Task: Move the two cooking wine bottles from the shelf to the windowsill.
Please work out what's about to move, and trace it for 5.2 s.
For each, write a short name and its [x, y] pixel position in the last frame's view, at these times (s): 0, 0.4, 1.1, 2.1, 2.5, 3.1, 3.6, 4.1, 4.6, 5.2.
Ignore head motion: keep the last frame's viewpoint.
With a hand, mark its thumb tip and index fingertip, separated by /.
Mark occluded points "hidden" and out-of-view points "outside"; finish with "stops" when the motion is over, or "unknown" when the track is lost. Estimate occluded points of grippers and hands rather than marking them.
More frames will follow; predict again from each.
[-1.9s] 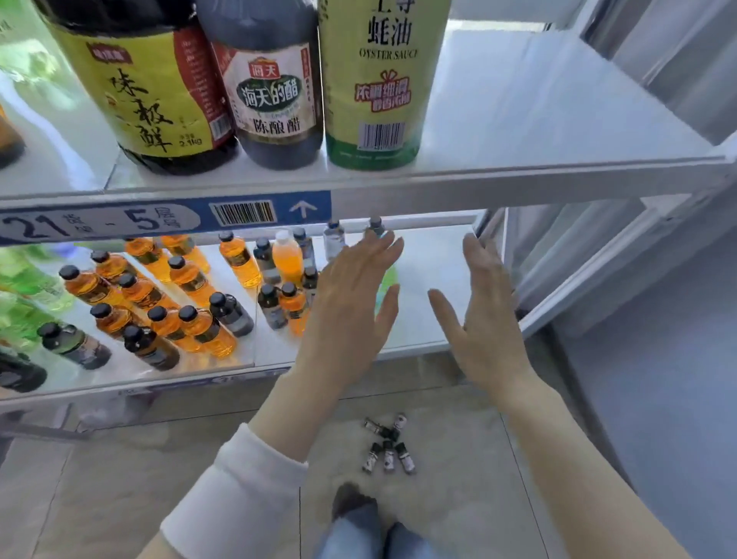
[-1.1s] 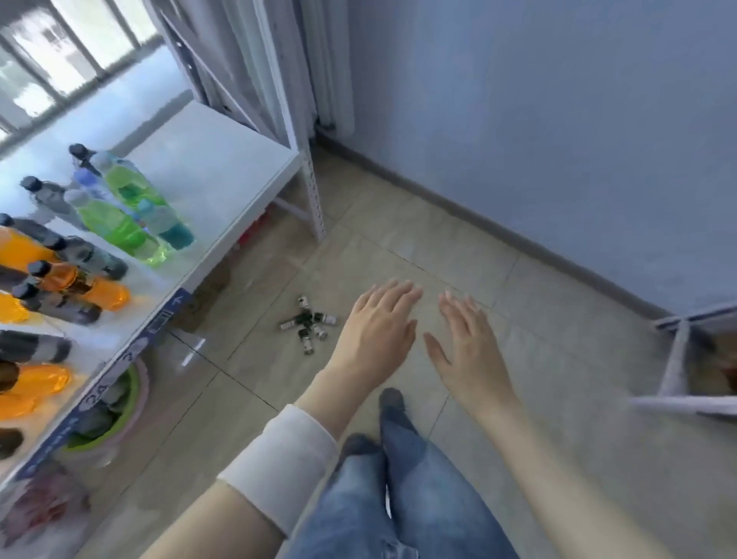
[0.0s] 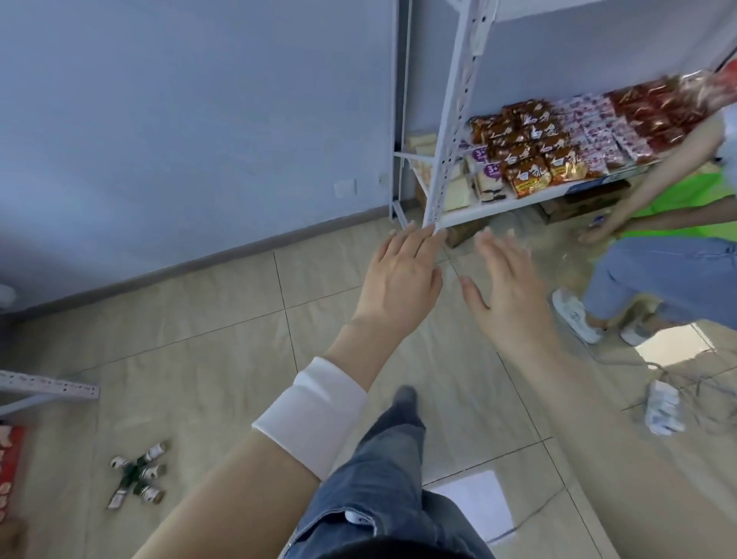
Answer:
cooking wine bottle with yellow label: hidden outside outside outside outside outside outside outside [657, 7] [513, 284]
cooking wine bottle with yellow label: hidden hidden outside outside outside outside outside outside outside [566, 167]
left hand: [429, 270]/[435, 235] [457, 139]/[457, 107] [629, 5]/outside outside outside outside outside outside outside [637, 257]/[553, 307]
right hand: [463, 276]/[480, 236] [499, 128]/[509, 89] outside outside outside outside outside outside outside [595, 209]/[536, 200]

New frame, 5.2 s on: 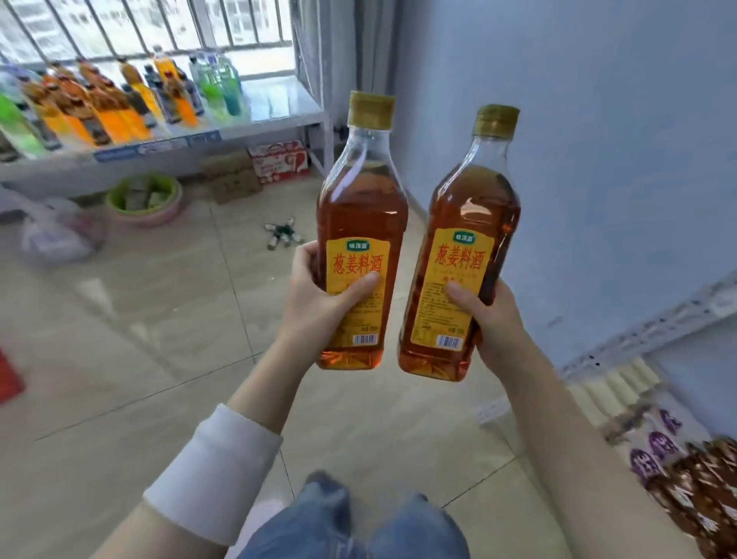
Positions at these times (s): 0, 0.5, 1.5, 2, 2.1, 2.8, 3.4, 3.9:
cooking wine bottle with yellow label: [360, 236] [249, 132] outside outside outside outside outside outside
cooking wine bottle with yellow label: [463, 251] [325, 149] outside outside outside outside outside outside
left hand: [379, 273]/[341, 244] [262, 146]/[239, 145] outside outside outside outside outside outside
right hand: [436, 285]/[444, 263] [300, 158]/[311, 153] outside outside outside outside outside outside

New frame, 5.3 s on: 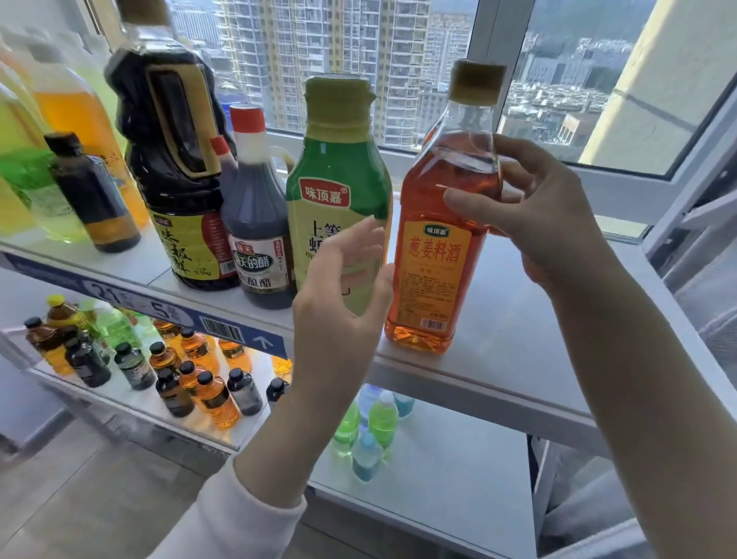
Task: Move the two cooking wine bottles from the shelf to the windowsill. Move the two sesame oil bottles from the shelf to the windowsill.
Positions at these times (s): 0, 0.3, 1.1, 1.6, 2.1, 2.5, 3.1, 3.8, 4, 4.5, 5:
cooking wine bottle with yellow label: hidden [475, 68] [475, 68] [495, 158] [495, 160] hidden hidden hidden hidden hidden hidden
left hand: [389, 261]/[373, 216] [391, 263]/[377, 219] [418, 221]/[401, 173] [429, 219]/[414, 170] [429, 221]/[415, 178] [409, 291]/[397, 245] outside unknown
right hand: [449, 198]/[468, 135] [438, 203]/[458, 141] [471, 208]/[486, 201] [456, 219]/[468, 201] [461, 215]/[467, 200] [496, 280]/[529, 254] outside unknown

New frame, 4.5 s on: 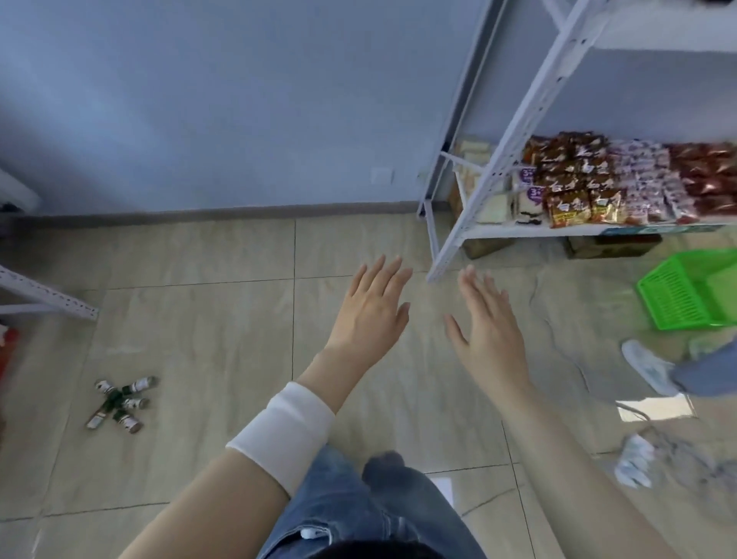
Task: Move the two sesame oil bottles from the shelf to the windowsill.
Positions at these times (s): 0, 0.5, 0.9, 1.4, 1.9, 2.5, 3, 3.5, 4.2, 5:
sesame oil bottle with red cap: hidden outside outside outside outside outside outside outside [466, 258] outside
sesame oil bottle with red cap: hidden outside outside outside outside outside outside outside [470, 163] outside
left hand: [401, 302]/[403, 268] [576, 199]/[593, 164] [721, 77]/[722, 50] outside outside outside outside outside [501, 220]/[465, 251] outside
right hand: [444, 313]/[460, 272] [622, 219]/[639, 184] outside outside outside outside outside outside [487, 188]/[439, 194] outside

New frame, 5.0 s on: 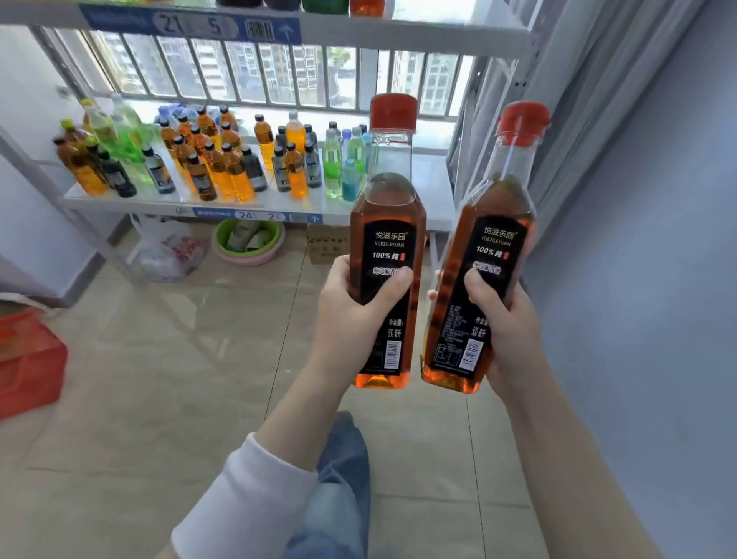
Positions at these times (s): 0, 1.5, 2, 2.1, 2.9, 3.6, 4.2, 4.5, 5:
sesame oil bottle with red cap: [386, 254] outside outside outside outside outside outside outside outside
sesame oil bottle with red cap: [484, 259] outside outside outside outside outside stops
left hand: [412, 272]/[389, 263] outside outside outside outside outside outside outside outside
right hand: [455, 280]/[455, 267] outside outside outside outside outside outside outside outside

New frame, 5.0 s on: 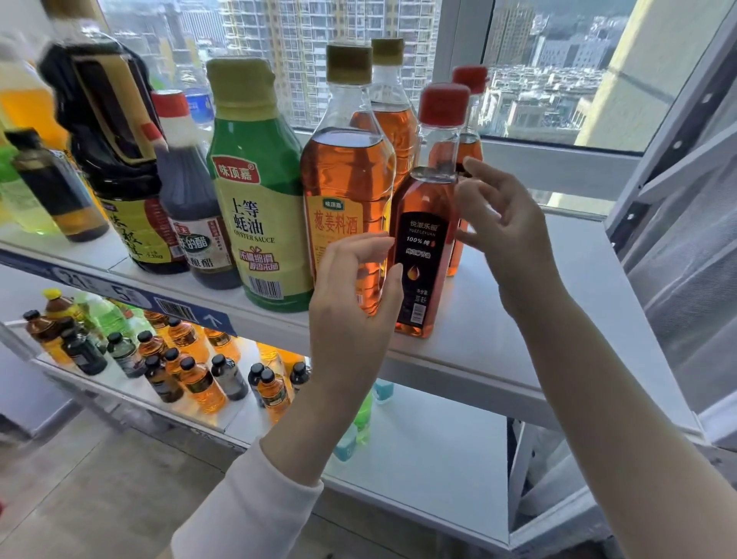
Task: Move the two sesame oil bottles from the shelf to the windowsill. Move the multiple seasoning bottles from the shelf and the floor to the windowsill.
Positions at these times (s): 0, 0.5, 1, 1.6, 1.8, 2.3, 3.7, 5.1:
left hand: [394, 261]/[384, 243] [397, 231]/[393, 211] [390, 223]/[388, 202] [393, 251]/[388, 234] [385, 256]/[381, 238] [376, 276]/[373, 256] unknown
right hand: [454, 183]/[462, 164] [492, 207]/[454, 204] [491, 206]/[447, 197] [476, 216]/[448, 209] [476, 218]/[451, 209] [490, 233]/[471, 224] unknown

